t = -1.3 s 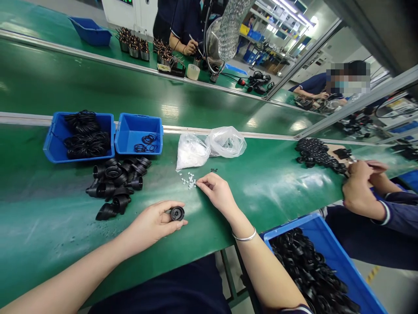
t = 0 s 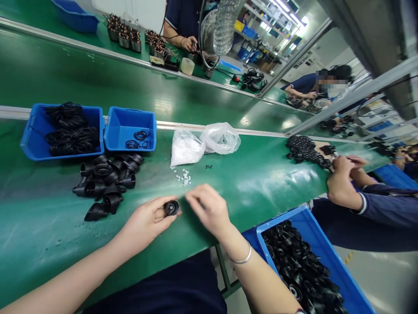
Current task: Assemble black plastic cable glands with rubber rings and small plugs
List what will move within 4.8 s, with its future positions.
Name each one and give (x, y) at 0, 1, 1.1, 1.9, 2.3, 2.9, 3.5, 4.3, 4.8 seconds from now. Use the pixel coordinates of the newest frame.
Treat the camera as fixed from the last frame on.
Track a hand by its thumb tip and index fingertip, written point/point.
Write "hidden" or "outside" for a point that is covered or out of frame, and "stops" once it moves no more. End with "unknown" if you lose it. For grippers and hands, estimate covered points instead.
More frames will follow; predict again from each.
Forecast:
black plastic cable gland: (171, 208) (168, 205) (167, 206) (165, 205) (165, 206) (164, 206) (165, 207) (172, 222) (281, 166)
black plastic cable gland: (96, 212) (96, 212) (96, 212) (96, 212) (96, 212) (96, 212) (96, 212) (96, 212) (118, 207)
right hand: (193, 196)/(188, 195) (175, 209)/(171, 209) (175, 207)/(171, 207) (180, 219)/(169, 205) (178, 222)/(167, 205) (179, 223)/(166, 206) (180, 223)/(168, 206) (175, 225)/(173, 210) (233, 187)/(242, 174)

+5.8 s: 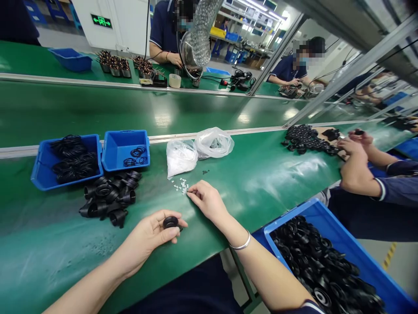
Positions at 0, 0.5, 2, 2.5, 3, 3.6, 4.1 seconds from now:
left hand: (178, 226)/(183, 217) (177, 226)/(179, 214) (169, 231)/(179, 210) (177, 230)/(182, 211) (178, 229)/(181, 210) (175, 230)/(179, 210) (173, 230)/(179, 210)
right hand: (191, 194)/(190, 195) (191, 194)/(190, 198) (175, 228)/(168, 224) (201, 191)/(198, 193) (211, 171)/(211, 173) (176, 222)/(171, 223) (180, 236)/(166, 221)

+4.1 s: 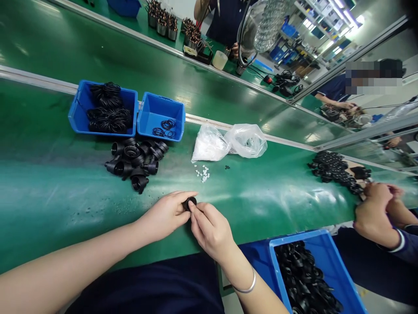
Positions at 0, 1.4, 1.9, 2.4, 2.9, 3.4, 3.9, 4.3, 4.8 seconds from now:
black plastic cable gland: (190, 204) (312, 183) hidden hidden hidden hidden hidden hidden hidden
black plastic cable gland: (139, 183) hidden hidden (156, 208) (202, 203) (193, 198) (192, 196) (191, 195) (196, 195)
right hand: (196, 220)/(188, 202) (278, 192)/(285, 185) (218, 176)/(215, 176) (214, 175)/(213, 176) (215, 176)/(213, 178) (201, 203)/(197, 202) (195, 205)/(189, 200) (195, 204)/(188, 198) (229, 171)/(228, 170)

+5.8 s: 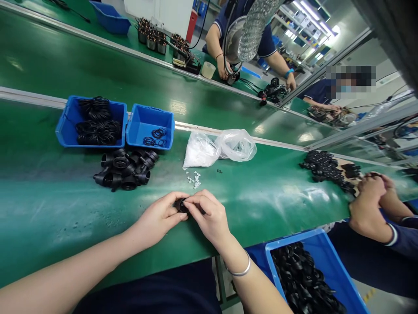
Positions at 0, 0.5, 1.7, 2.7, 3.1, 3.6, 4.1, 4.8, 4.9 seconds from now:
black plastic cable gland: (182, 206) (180, 205) (180, 205) (178, 218) (260, 189) hidden hidden hidden hidden
black plastic cable gland: hidden hidden hidden hidden hidden (157, 183) (178, 199) (173, 205) (170, 205)
left hand: (186, 214)/(189, 200) (185, 214)/(188, 200) (184, 214)/(189, 200) (181, 215)/(192, 208) (160, 185)/(157, 169) (163, 188)/(157, 173) (180, 199)/(185, 190) (177, 196)/(185, 197) (182, 205)/(185, 198)
right hand: (189, 205)/(186, 205) (188, 211)/(181, 206) (191, 223)/(182, 204) (181, 227)/(178, 211) (251, 195)/(260, 188) (224, 191)/(221, 185) (204, 184)/(202, 185) (205, 185)/(203, 189) (205, 189)/(202, 193)

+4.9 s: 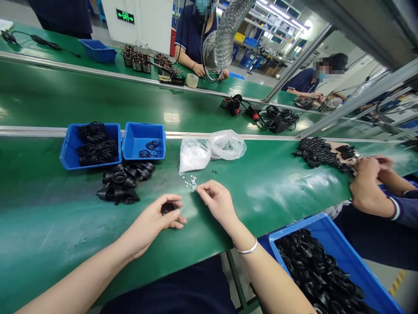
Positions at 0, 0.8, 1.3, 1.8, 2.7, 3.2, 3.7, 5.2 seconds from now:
black plastic cable gland: (168, 208) (178, 211) (178, 212) (178, 209) (177, 210) (179, 211) (177, 212) hidden
left hand: (179, 207)/(182, 200) (180, 219)/(186, 200) (177, 219)/(185, 200) (185, 218)/(186, 203) (182, 219)/(186, 206) (180, 219)/(186, 205) (181, 212)/(188, 205) (158, 180)/(156, 167)
right hand: (200, 190)/(198, 194) (184, 214)/(180, 215) (183, 218)/(176, 214) (217, 183)/(213, 182) (182, 210)/(179, 210) (187, 224)/(176, 211) (196, 220)/(191, 200) (205, 187)/(204, 189)

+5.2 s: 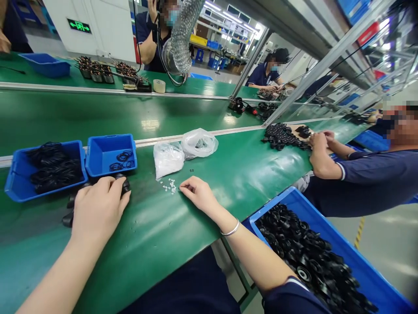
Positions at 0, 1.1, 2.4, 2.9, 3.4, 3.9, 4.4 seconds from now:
black plastic cable gland: (123, 185) (154, 221) (156, 218) stops
left hand: (129, 191)/(127, 179) (151, 207)/(165, 211) (162, 225)/(166, 208) (160, 224)/(166, 206) (162, 221)/(166, 205) stops
right hand: (183, 188)/(182, 190) (182, 191)/(179, 192) (166, 215)/(162, 217) (162, 216)/(159, 221) (168, 206)/(167, 211) (192, 171)/(193, 174) (187, 188)/(187, 191)

